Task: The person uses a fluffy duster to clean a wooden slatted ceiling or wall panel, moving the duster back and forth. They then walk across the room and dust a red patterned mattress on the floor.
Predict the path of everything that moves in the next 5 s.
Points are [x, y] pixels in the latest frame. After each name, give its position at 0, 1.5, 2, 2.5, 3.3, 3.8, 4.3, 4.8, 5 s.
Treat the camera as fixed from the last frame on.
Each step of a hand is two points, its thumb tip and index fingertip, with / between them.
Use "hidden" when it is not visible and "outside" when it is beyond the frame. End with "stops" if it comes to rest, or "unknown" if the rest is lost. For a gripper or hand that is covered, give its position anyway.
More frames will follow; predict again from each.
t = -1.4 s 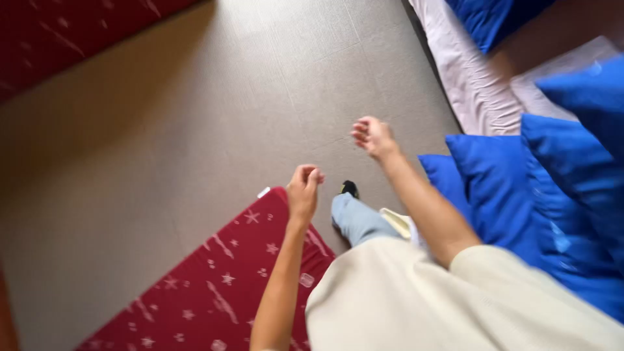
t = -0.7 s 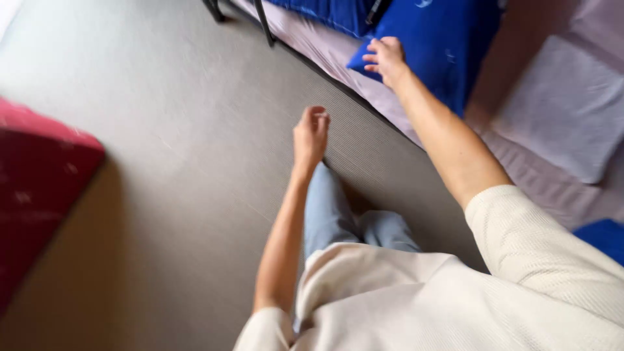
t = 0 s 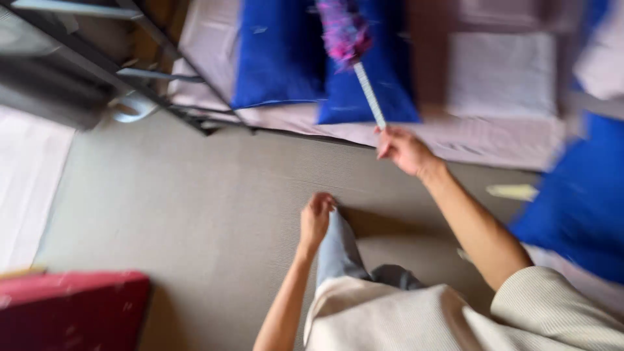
purple and blue fluffy duster: [347, 41] outside outside outside outside outside outside outside outside
left hand: [327, 200]/[331, 196] outside outside outside outside outside outside outside outside
right hand: [383, 130]/[382, 137] outside outside outside outside outside outside outside outside

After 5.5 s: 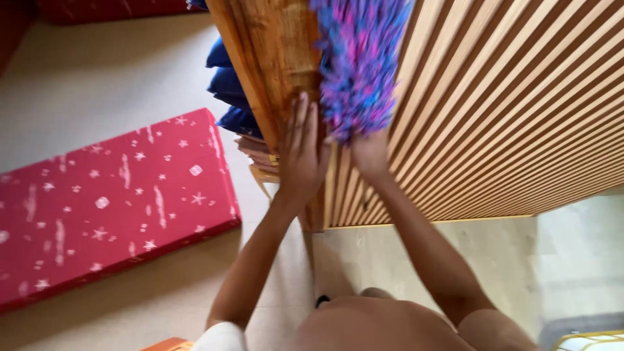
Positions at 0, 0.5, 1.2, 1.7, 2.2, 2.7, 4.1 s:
purple and blue fluffy duster: [359, 68] [360, 105] [362, 149] [366, 166] [386, 61] [370, 81] [369, 49]
left hand: [331, 134]/[317, 101] [329, 140]/[319, 110] [324, 146]/[315, 115] [321, 153]/[317, 118] [335, 150]/[326, 117] [337, 156]/[326, 125] [363, 141]/[355, 113]
right hand: [354, 121]/[345, 125] [339, 137]/[334, 128] [376, 188]/[372, 184] [361, 135]/[353, 129] [381, 123]/[374, 112] [380, 143]/[372, 145] [366, 125]/[359, 124]

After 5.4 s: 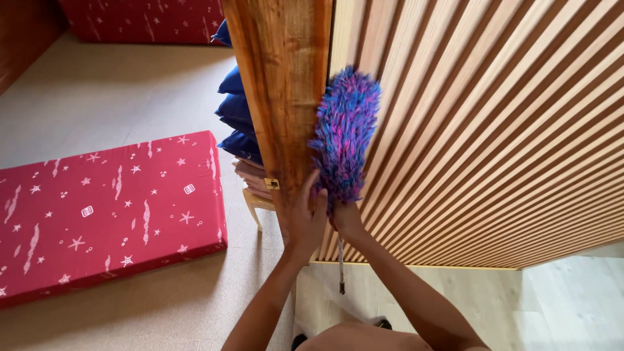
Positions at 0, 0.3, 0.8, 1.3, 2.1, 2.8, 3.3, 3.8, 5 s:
purple and blue fluffy duster: [344, 138] [373, 92] [360, 159] [365, 195] [371, 125] [379, 199] [377, 189] [380, 168] [378, 191]
left hand: [324, 193]/[318, 173] [333, 197]/[329, 175] [324, 201]/[320, 184] [352, 193]/[341, 168] [353, 196]/[343, 169] [352, 224]/[340, 198] [395, 206]/[372, 181] [392, 203]/[373, 178] [377, 185]/[376, 176]
right hand: [337, 195]/[328, 208] [367, 148]/[362, 156] [365, 203]/[360, 205] [363, 233]/[361, 233] [356, 182]/[352, 186] [383, 239]/[379, 236] [371, 227]/[367, 226] [379, 203]/[376, 216] [362, 250]/[366, 251]

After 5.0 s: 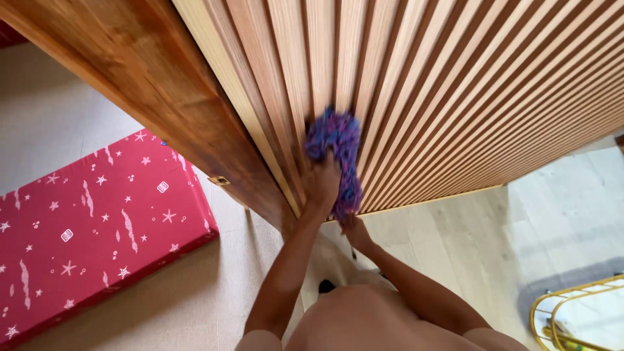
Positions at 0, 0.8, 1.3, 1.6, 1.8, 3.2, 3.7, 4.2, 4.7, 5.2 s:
purple and blue fluffy duster: [339, 161] [377, 170] [363, 154] [366, 55] [355, 140] [363, 161] [335, 182] [374, 114] [375, 81] [377, 77]
left hand: [332, 160]/[329, 150] [372, 173]/[350, 153] [374, 154]/[350, 136] [373, 90]/[358, 66] [363, 143]/[350, 139] [390, 188]/[348, 168] [371, 226]/[369, 225] [405, 222]/[384, 205] [337, 224]/[332, 207] [347, 202]/[346, 186]
right hand: [338, 222]/[343, 222] [382, 219]/[377, 209] [373, 212]/[376, 204] [362, 157]/[365, 148] [355, 196]/[359, 194] [397, 203]/[393, 199] [409, 209]/[403, 194] [387, 115]/[389, 93] [385, 60]/[390, 44] [395, 56]/[399, 28]

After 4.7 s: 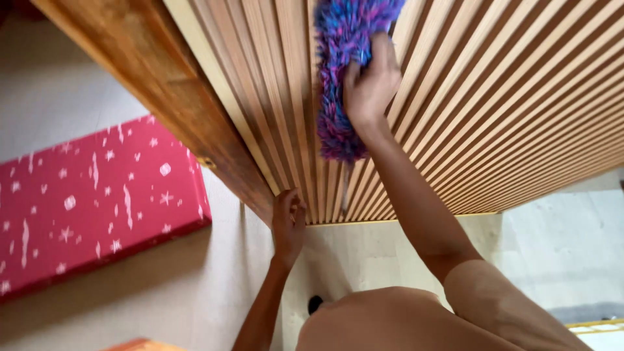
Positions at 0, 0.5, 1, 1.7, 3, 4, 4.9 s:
purple and blue fluffy duster: [346, 73] [345, 68] [349, 46] [382, 45] [372, 70] [331, 151] [399, 98]
left hand: [300, 204]/[297, 188] [309, 184]/[310, 168] [320, 168]/[323, 147] [303, 183]/[301, 164] [325, 191]/[324, 172] [326, 160]/[322, 144] [348, 154]/[346, 137]
right hand: [357, 55]/[360, 40] [362, 50]/[364, 24] [358, 48]/[360, 29] [399, 33]/[408, 8] [391, 71]/[383, 45] [349, 192]/[354, 167] [384, 136]/[381, 141]

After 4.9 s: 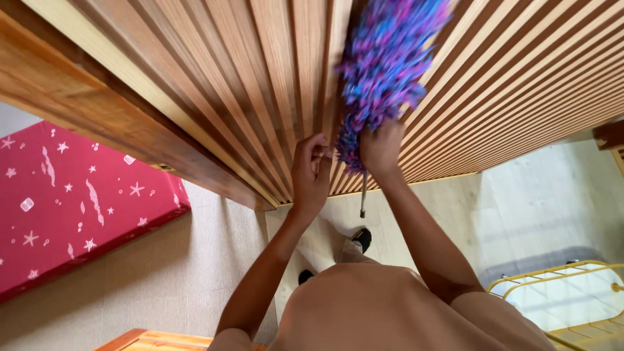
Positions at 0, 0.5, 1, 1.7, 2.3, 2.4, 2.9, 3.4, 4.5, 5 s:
purple and blue fluffy duster: [382, 78] [380, 85] [377, 86] [389, 33] [365, 190] [364, 185] [419, 113] [366, 95] [393, 26] [415, 36]
left hand: [327, 153]/[324, 134] [331, 163]/[329, 144] [336, 162]/[334, 143] [348, 163]/[347, 143] [354, 201]/[338, 182] [368, 202]/[354, 180] [416, 140]/[404, 119] [381, 162]/[376, 150] [384, 193]/[389, 184] [353, 224]/[359, 217]
right hand: [367, 125]/[364, 130] [371, 127]/[372, 133] [367, 129]/[370, 140] [394, 56]/[382, 44] [373, 217]/[381, 213] [375, 220]/[384, 216] [398, 189]/[389, 183] [380, 164]/[382, 163] [390, 122]/[385, 134] [405, 118]/[395, 139]

